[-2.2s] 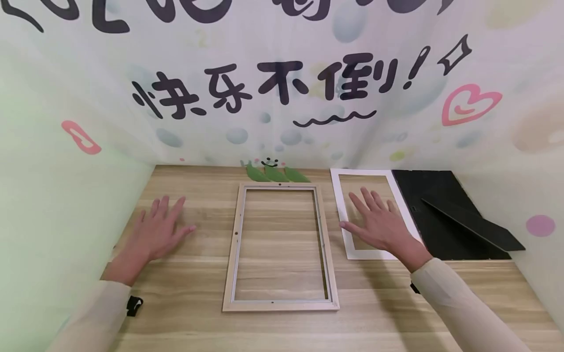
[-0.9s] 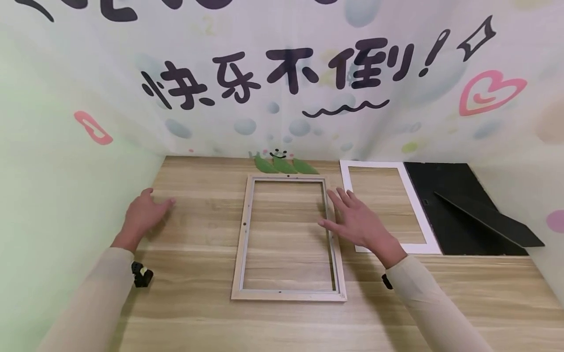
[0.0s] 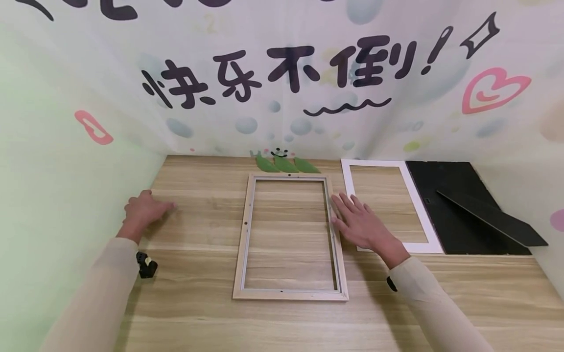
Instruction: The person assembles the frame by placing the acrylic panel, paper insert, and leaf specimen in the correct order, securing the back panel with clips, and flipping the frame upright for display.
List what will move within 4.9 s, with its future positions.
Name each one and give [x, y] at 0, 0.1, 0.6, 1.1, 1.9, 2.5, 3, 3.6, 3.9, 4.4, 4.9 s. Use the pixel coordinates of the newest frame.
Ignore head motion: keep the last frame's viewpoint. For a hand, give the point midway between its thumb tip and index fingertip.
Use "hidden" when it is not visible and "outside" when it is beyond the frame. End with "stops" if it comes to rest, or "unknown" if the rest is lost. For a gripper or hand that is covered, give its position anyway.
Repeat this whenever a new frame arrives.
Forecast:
left hand: [162, 200] [163, 202] [165, 208] [163, 208] [159, 205] [156, 203] [153, 201] [149, 203] [149, 203] [149, 202] [146, 198]

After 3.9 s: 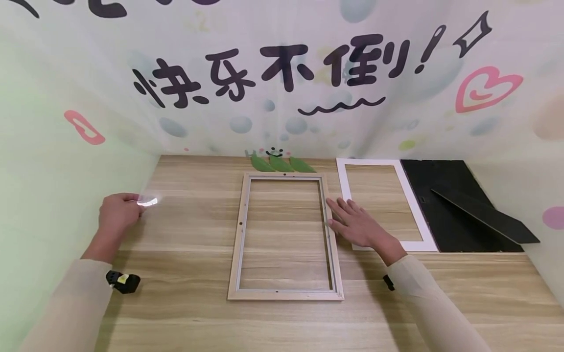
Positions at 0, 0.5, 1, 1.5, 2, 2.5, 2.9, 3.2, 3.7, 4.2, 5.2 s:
left hand: [142, 204] [142, 203] [139, 199] [130, 194] [145, 196] [163, 202] [176, 207] [182, 210] [203, 212] [216, 215] [224, 216]

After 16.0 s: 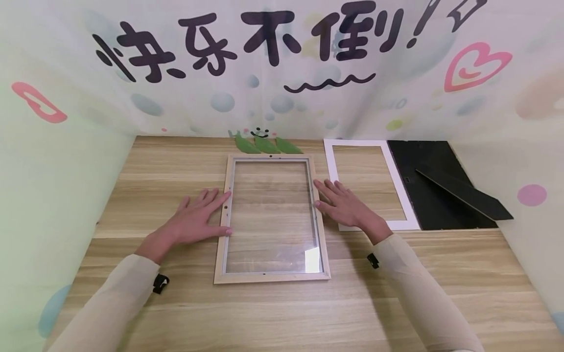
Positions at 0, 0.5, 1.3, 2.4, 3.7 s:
right hand: [315, 191] [323, 179] [363, 163] [400, 167] [401, 169]

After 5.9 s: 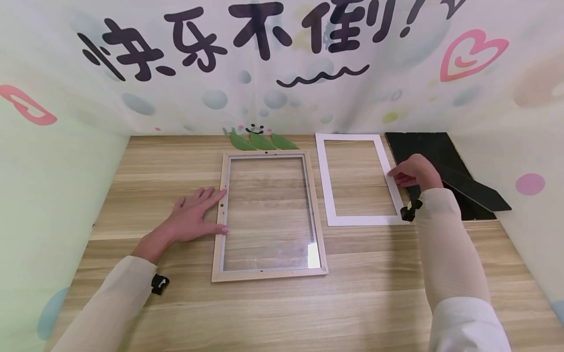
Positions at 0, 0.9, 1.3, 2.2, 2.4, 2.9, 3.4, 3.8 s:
white paper mat insert: [360, 177] [355, 180] [355, 181] [360, 176] [361, 174] [363, 168] [361, 162] [357, 163]
right hand: [389, 175] [388, 176] [388, 177] [392, 169] [394, 165] [398, 159] [399, 155] [394, 154]

